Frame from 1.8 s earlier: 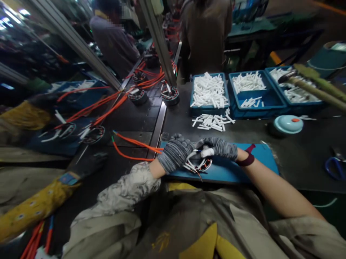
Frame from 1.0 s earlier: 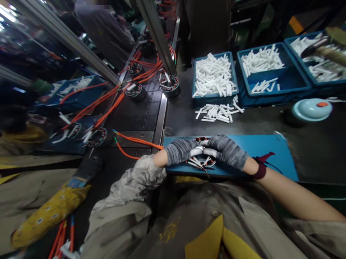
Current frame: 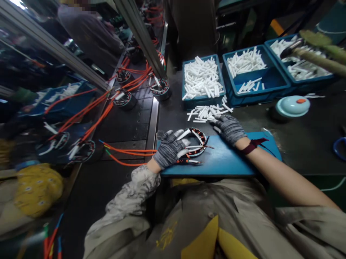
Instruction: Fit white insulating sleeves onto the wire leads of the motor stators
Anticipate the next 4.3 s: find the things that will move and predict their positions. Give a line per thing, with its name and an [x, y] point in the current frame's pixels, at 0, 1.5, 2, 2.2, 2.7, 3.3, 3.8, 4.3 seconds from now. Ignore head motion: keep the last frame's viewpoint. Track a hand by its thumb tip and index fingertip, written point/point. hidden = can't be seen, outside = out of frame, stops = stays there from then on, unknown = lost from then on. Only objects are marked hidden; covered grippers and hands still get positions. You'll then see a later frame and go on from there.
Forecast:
motor stator with orange leads: [193, 142] [189, 152] [188, 155] [186, 154] [181, 150] [174, 148] [182, 142] [182, 141]
white insulating sleeve: hidden [213, 141] [212, 145] [210, 141] [207, 135] [200, 130] stops
white insulating sleeve: hidden hidden hidden hidden hidden hidden [220, 138] [205, 154]
left hand: [187, 148]/[189, 144] [197, 157]/[202, 152] [200, 158]/[204, 152] unknown
right hand: [213, 126]/[211, 122] [221, 141]/[218, 138] [210, 147]/[208, 144] unknown

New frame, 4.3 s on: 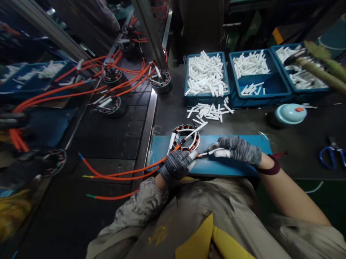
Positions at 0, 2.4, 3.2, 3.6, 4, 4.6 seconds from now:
motor stator with orange leads: [185, 139] [41, 217] stops
motor stator with orange leads: [111, 106] [111, 106] [141, 147] [189, 154] [189, 150] [192, 152]
left hand: [194, 159]/[197, 153] [113, 129]/[95, 117] [152, 149]/[146, 141] [184, 154]/[180, 124] [183, 139]/[184, 132] [185, 147]/[179, 130]
right hand: [214, 155]/[207, 151] [200, 173]/[190, 170] [212, 169]/[201, 168] [203, 156]/[199, 143] [205, 153]/[198, 142] [210, 140]/[201, 137]

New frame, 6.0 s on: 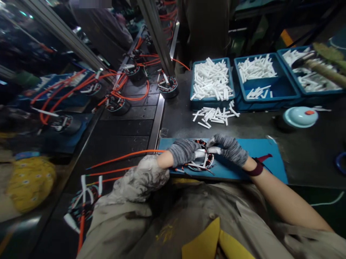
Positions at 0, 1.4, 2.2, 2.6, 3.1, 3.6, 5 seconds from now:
motor stator with orange leads: [200, 156] [197, 143] [197, 143] [198, 143] [198, 144] [197, 144] [147, 144]
white insulating sleeve: hidden [204, 147] [216, 143] [215, 143] [215, 143] [215, 143] hidden
white insulating sleeve: hidden hidden hidden [228, 146] [219, 157] [201, 160] hidden
left hand: [204, 154]/[197, 152] [193, 151]/[198, 147] [186, 159]/[191, 153] [189, 160]/[196, 154] [186, 161]/[194, 153] [188, 163]/[195, 156] [158, 155]/[152, 141]
right hand: [208, 150]/[207, 148] [210, 145]/[206, 145] [227, 124]/[226, 121] [232, 145]/[234, 139] [225, 160]/[219, 154] [207, 161]/[205, 158] [225, 148]/[220, 153]

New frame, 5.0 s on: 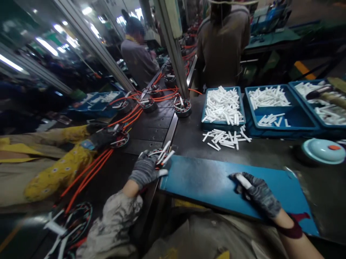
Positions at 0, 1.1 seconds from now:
motor stator with orange leads: [157, 159] [129, 155]
left hand: [166, 171]/[162, 156] [199, 158]/[201, 153]

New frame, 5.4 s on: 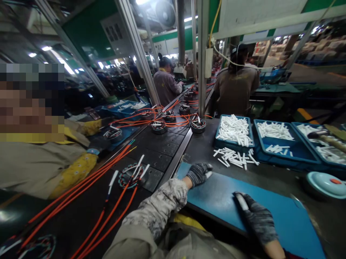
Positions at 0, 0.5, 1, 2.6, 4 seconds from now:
motor stator with orange leads: [158, 127] [158, 127] [158, 127] [169, 151] [217, 179]
left hand: [211, 173]/[212, 168] [211, 173]/[212, 168] [207, 172]/[210, 166] [174, 156]/[171, 152] [199, 166]/[194, 159]

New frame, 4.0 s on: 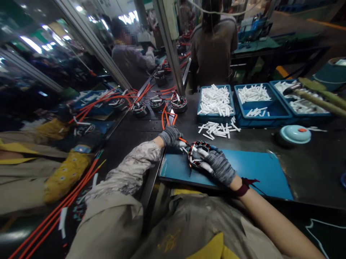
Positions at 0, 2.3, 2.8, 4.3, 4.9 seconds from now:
motor stator with orange leads: [200, 156] [208, 162] stops
left hand: [184, 146]/[179, 141] [200, 154]/[206, 156] [200, 156]/[203, 158] [212, 160]/[206, 169] [204, 155]/[201, 153]
right hand: [200, 162]/[195, 149] [206, 157]/[207, 159] [204, 153]/[207, 160] [210, 159]/[206, 156] [211, 156]/[207, 153]

